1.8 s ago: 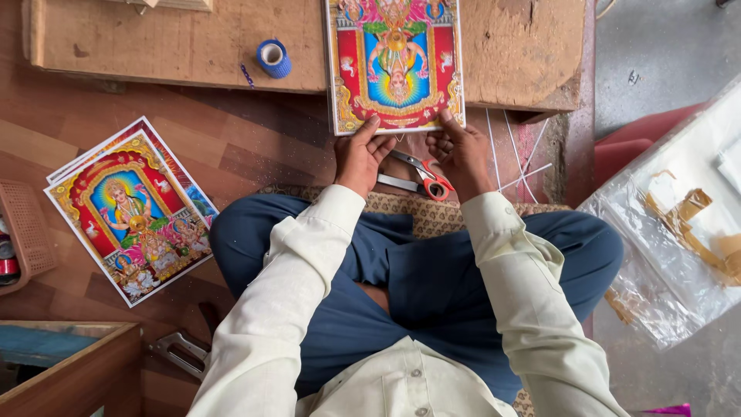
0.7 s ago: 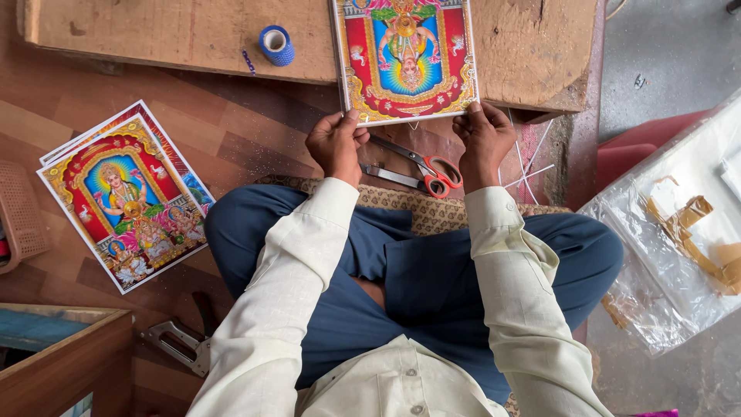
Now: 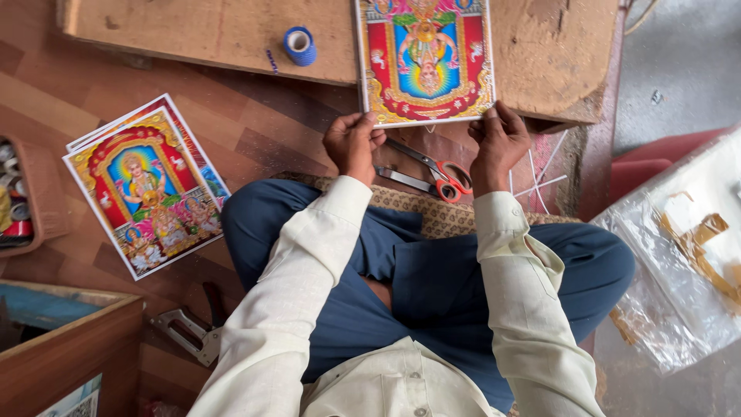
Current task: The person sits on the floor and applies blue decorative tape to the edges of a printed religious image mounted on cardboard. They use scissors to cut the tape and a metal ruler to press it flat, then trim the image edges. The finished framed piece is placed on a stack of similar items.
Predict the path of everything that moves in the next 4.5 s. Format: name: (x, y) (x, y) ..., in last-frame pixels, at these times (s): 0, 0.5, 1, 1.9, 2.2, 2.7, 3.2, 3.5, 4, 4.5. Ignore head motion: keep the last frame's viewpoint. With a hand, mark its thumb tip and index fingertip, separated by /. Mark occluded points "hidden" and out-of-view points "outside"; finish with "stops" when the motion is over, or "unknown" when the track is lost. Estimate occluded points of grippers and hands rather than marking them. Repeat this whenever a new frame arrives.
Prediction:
cardboard-mounted deity picture: (426, 52) (413, 31) (377, 26) stops
blue dotted tape roll: (300, 45) (284, 30) (408, 131) (389, 142) (342, 147) (297, 140) (302, 153) (301, 153) (302, 153) (313, 146)
left hand: (372, 112)/(367, 115) (291, 30)/(280, 20) (394, 137)/(397, 118) (382, 141)/(376, 136) (352, 140)/(332, 131) (321, 120)/(306, 126) (328, 122)/(318, 117) (329, 119)/(322, 117) (327, 117)/(321, 118) (316, 103)/(309, 104)
right hand: (492, 109)/(496, 102) (480, 99)/(487, 91) (422, 119)/(407, 105) (393, 122)/(393, 127) (446, 109)/(446, 119) (457, 109)/(458, 118) (471, 113)/(470, 122) (474, 113)/(473, 122) (473, 110)/(473, 120) (460, 95)/(461, 108)

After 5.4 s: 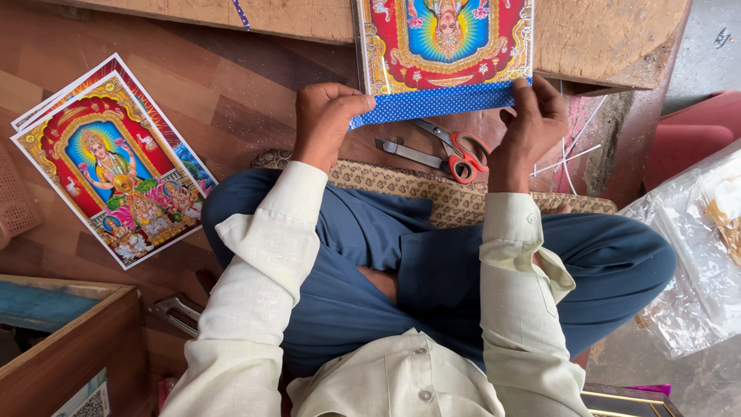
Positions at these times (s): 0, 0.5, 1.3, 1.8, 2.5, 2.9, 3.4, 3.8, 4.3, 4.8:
cardboard-mounted deity picture: (447, 28) (447, 28) (447, 28) (447, 28) (447, 28) (447, 28) (447, 28) (447, 28) (447, 28) outside
blue dotted tape roll: (345, 114) (347, 109) (345, 97) (360, 80) (345, 86) (347, 79) (347, 78) (340, 76) outside outside
orange-handled scissors: (453, 148) (453, 148) (453, 148) (449, 125) (389, 193) (375, 156) (374, 155) (418, 178) (409, 171) (409, 171)
left hand: (370, 100)/(368, 101) (372, 97)/(367, 99) (372, 85)/(368, 87) (373, 64)/(367, 58) (355, 65)/(369, 29) (354, 61)/(367, 24) (352, 63)/(365, 23) (344, 62)/(371, 22) outside outside
right hand: (523, 79)/(528, 77) (529, 67)/(531, 71) (537, 63)/(536, 60) (453, 134)/(473, 120) (394, 208)/(382, 200) (373, 169)/(367, 157) (367, 176)/(371, 154) (434, 211)/(424, 170) (413, 99)/(403, 95) (444, 66)/(463, 62)

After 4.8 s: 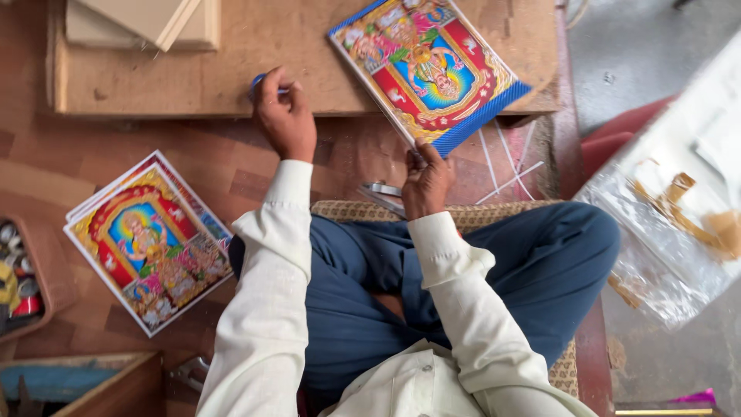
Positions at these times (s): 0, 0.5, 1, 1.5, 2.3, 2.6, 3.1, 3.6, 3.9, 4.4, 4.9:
cardboard-mounted deity picture: (426, 67) (500, 30) (432, 116) (436, 120) (420, 122) (418, 119) (417, 119) (428, 105) (430, 98) (430, 109) (427, 111)
metal utility knife: (384, 190) (384, 190) (384, 190) (384, 190) (384, 190) (384, 190) (384, 190) (384, 190) (391, 185) (410, 174) (492, 165)
left hand: (294, 86)/(284, 70) (395, 71)/(370, 33) (381, 87)/(378, 65) (384, 83)/(384, 85) (389, 82)/(384, 86) (392, 75)/(387, 82) (383, 80)/(383, 79) (374, 59)/(375, 72) (377, 58)/(375, 74) (376, 71)/(375, 86) (374, 69)/(370, 85)
right hand: (422, 141)/(435, 136) (571, 88)/(592, 71) (498, 105)/(498, 87) (510, 96)/(512, 95) (443, 98)/(452, 87) (450, 85)/(456, 80) (451, 89)/(459, 79) (544, 76)/(574, 65) (405, 186)/(407, 171) (426, 178)/(424, 167) (518, 173)/(479, 163)

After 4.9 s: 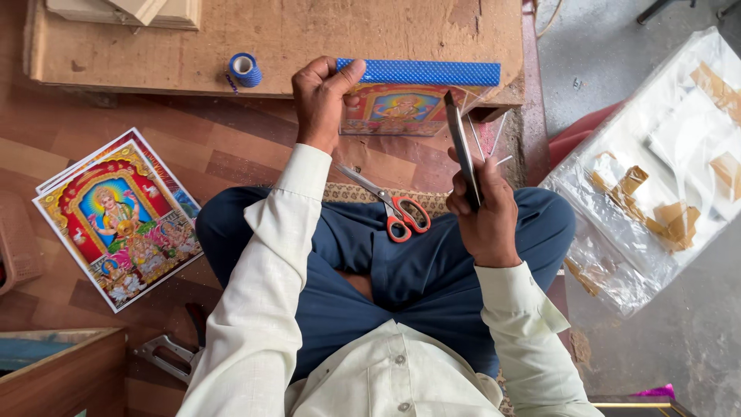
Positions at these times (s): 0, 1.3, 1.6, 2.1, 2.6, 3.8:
cardboard-mounted deity picture: (408, 102) (413, 110) (411, 107) (412, 104) (415, 106) (416, 119)
metal utility knife: (462, 148) (451, 136) (449, 120) (440, 133) (426, 144) (458, 124)
left hand: (358, 60)/(354, 75) (364, 81)/(354, 102) (366, 80)/(357, 100) (366, 77)/(356, 101) (365, 87)/(357, 109) (367, 109)/(363, 123)
right hand: (491, 163)/(456, 154) (461, 164)/(464, 134) (454, 147)/(458, 115) (446, 165)/(457, 138) (420, 178)/(438, 139) (441, 169)/(473, 133)

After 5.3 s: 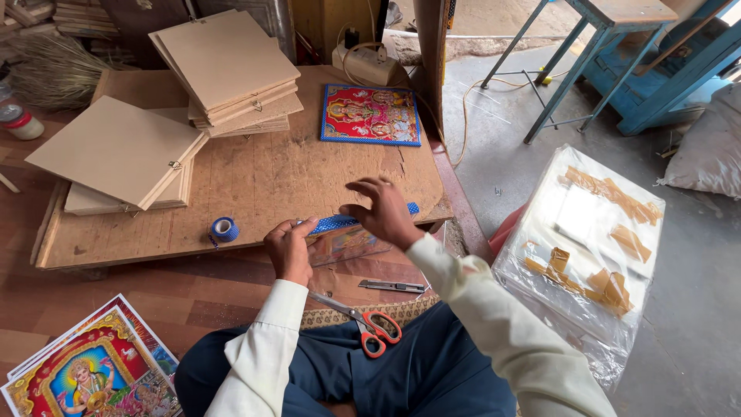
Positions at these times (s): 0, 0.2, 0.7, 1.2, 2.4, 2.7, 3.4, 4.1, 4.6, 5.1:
left hand: (312, 217)/(309, 226) (313, 218)/(312, 223) (309, 212)/(305, 205) (361, 235)/(346, 202) (375, 206)/(355, 193) (352, 219)/(353, 213) (323, 224)/(312, 219) (359, 221)/(353, 208) (358, 220)/(361, 208) (354, 214)/(363, 198)
right hand: (342, 210)/(349, 188) (349, 239)/(336, 225) (345, 222)/(337, 222) (407, 208)/(406, 207) (384, 220)/(381, 213) (373, 224)/(374, 214) (407, 210)/(405, 206) (343, 272)/(366, 268) (335, 289)/(351, 264) (347, 280)/(360, 263)

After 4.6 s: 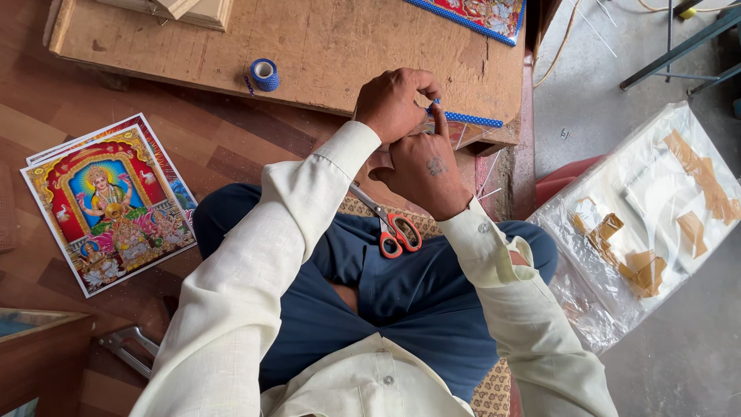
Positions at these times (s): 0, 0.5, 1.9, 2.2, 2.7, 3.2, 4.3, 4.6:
cardboard-mounted deity picture: (431, 125) (431, 122) (430, 133) (430, 130) (433, 124) (428, 131) (363, 107) (340, 114)
left hand: (422, 110)/(431, 97) (419, 102)/(437, 85) (422, 91)/(421, 91) (429, 119)/(430, 110) (429, 104)/(426, 105) (429, 113)/(420, 107) (376, 186)/(379, 169) (356, 188)/(357, 171)
right hand: (374, 178)/(399, 157) (388, 172)/(408, 160) (434, 134)/(437, 117) (433, 124)/(440, 112) (470, 117)/(473, 107) (462, 126)/(471, 118) (388, 250)/(390, 237) (384, 237)/(396, 224)

